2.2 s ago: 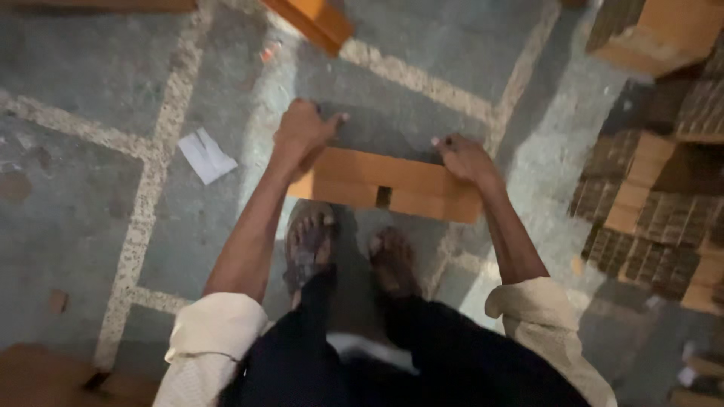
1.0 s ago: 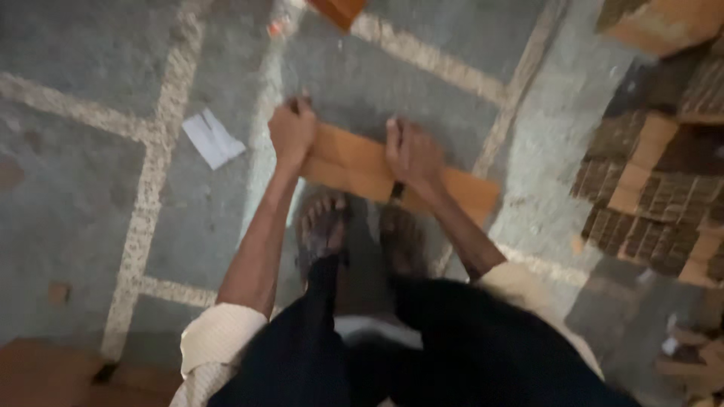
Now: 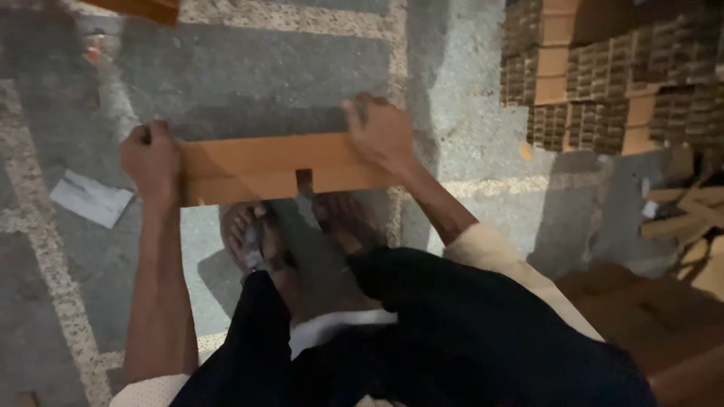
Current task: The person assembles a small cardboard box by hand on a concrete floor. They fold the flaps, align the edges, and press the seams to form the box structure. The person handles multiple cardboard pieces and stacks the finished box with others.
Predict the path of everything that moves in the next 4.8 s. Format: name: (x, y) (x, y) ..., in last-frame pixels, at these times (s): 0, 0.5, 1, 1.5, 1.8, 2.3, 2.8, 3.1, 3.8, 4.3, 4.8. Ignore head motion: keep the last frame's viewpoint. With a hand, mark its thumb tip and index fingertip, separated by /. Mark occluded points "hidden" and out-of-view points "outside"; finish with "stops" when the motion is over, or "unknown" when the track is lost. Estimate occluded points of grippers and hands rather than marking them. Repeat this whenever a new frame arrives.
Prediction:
stack of folded cardboard pieces: (296, 166) (295, 163) (299, 63) (291, 52) (296, 56) (303, 48) (299, 48) (294, 51) (284, 69) (274, 66) (274, 67)
notched cardboard strip: (136, 8) (136, 8) (136, 8) (136, 8) (136, 8) (136, 8) (136, 8) (136, 8) (136, 8) outside outside
left hand: (157, 120)/(161, 131) (166, 131)/(186, 160) (176, 58)/(135, 25) outside outside (210, 7)/outside outside/(165, 10) outside/(159, 31) (117, 13)/(138, 46) outside outside
right hand: (345, 104)/(356, 98) (388, 108)/(405, 87) (384, 10)/(395, 12) (309, 8)/(318, 28) (304, 38)/(312, 26) outside/(371, 5) outside outside/(395, 0) (398, 4)/outside (348, 7)/outside (346, 4)/(346, 1)

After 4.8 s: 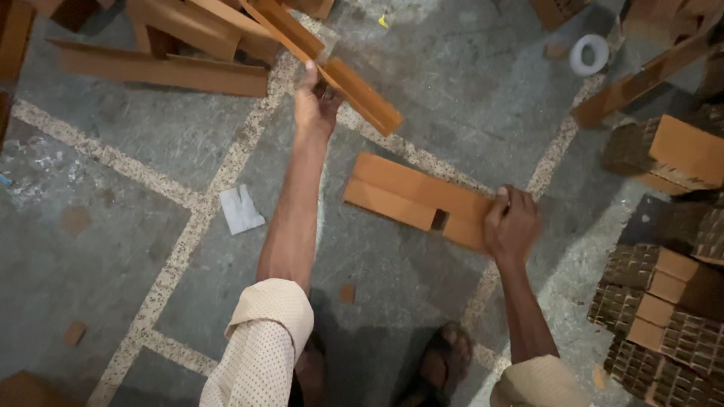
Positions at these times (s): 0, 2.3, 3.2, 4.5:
notched cardboard strip: (321, 66) (349, 84) stops
notched cardboard strip: (162, 70) (162, 70) (162, 70) outside
right hand: (504, 191)/(502, 187) (499, 192)/(502, 201) (289, 172)/(282, 136) outside

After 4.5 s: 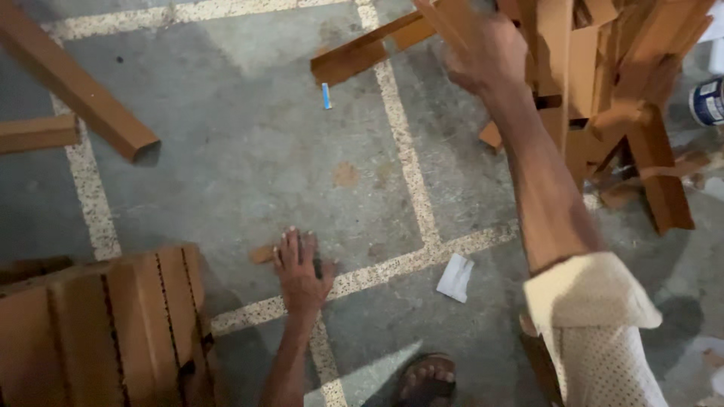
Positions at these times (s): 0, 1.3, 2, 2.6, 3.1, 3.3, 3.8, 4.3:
notched cardboard strip: (449, 20) (515, 217) (516, 275) stops
notched cardboard strip with glossy tape: (382, 45) (413, 191) (410, 173) (416, 177) outside outside outside outside
small blue wrapper: (326, 96) (344, 237) (341, 240) (340, 242) (622, 360) outside outside outside
left hand: (330, 260)/(309, 234) (344, 269)/(298, 231) (362, 236)/(349, 215) (385, 247)/(363, 239) outside/(708, 392) outside outside outside
right hand: (460, 57)/(473, 39) (543, 282)/(574, 252) outside outside outside outside outside outside

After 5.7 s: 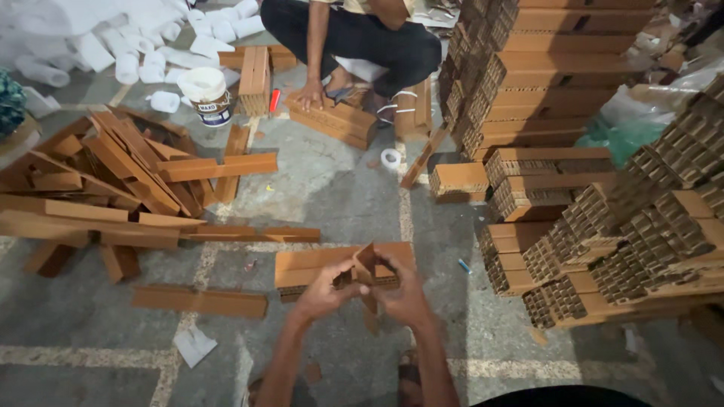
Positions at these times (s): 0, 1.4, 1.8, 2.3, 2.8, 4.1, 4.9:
notched cardboard strip with glossy tape: (366, 283) (355, 278) (358, 273) (353, 277) (386, 280) (371, 266) (384, 260)
left hand: (365, 292)/(369, 271) (357, 260)/(355, 255) (358, 249)/(356, 245) (360, 246)/(357, 249) (356, 309)/(365, 282) (372, 314)/(368, 299) (383, 303)/(377, 295)
right hand: (365, 287)/(375, 252) (360, 267)/(362, 262) (358, 296)/(367, 267) (364, 292)/(365, 287) (393, 272)/(397, 270) (365, 297)/(372, 264) (383, 278)/(385, 275)

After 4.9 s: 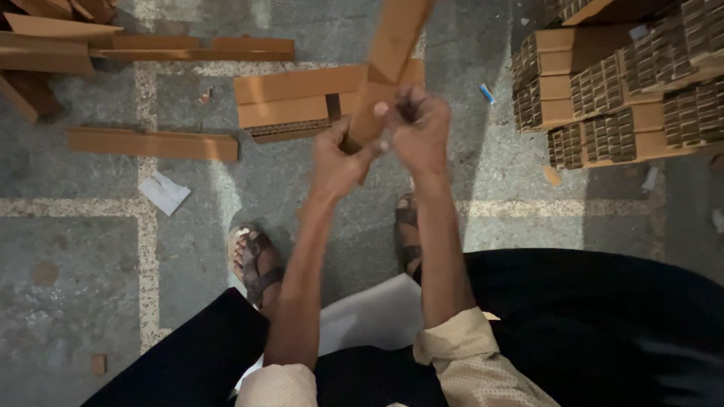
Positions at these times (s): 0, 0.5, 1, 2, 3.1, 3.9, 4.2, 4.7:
notched cardboard strip with glossy tape: (385, 74) (417, 54) (413, 32) (399, 64) (208, 82) (177, 111) (195, 114) (176, 108)
left hand: (380, 138)/(373, 127) (379, 142)/(368, 134) (373, 132)/(367, 129) (375, 160)/(371, 137) (239, 84)/(234, 82) (203, 100)/(207, 96) (218, 102)/(226, 99) (198, 100)/(207, 92)
right hand: (382, 102)/(385, 98) (407, 85)/(410, 75) (374, 106)/(377, 99) (370, 113)/(374, 106) (307, 146)/(313, 136) (322, 132)/(328, 113) (336, 125)/(345, 114) (337, 121)/(337, 96)

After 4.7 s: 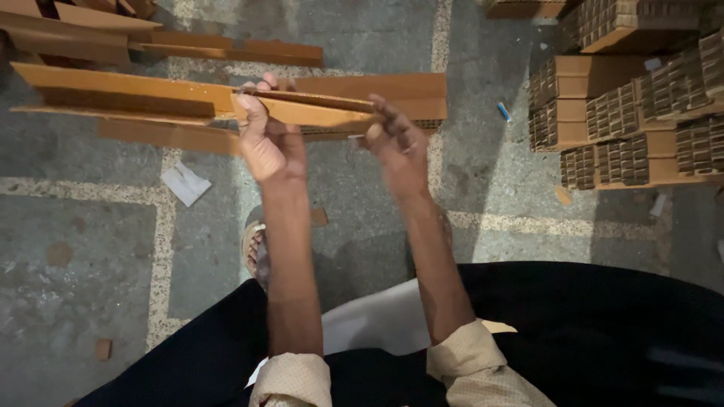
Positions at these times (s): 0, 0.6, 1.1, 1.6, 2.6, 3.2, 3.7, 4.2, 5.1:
notched cardboard strip with glossy tape: (224, 104) (254, 104) (239, 96) (265, 71) (387, 147) (407, 166) (409, 163) (404, 160) (402, 154)
left hand: (245, 99)/(253, 92) (284, 102)/(289, 90) (269, 108)/(275, 96) (283, 108)/(294, 87) (375, 190)/(384, 176) (383, 197)/(389, 180) (401, 151)/(413, 104) (401, 154)/(417, 105) (364, 106)/(402, 95)
right hand: (370, 128)/(371, 104) (405, 114)/(392, 104) (419, 122)/(372, 113) (366, 200)/(331, 168) (488, 112)/(438, 46) (451, 143)/(415, 102) (439, 147)/(404, 117) (413, 153)/(389, 123) (397, 157)/(403, 118)

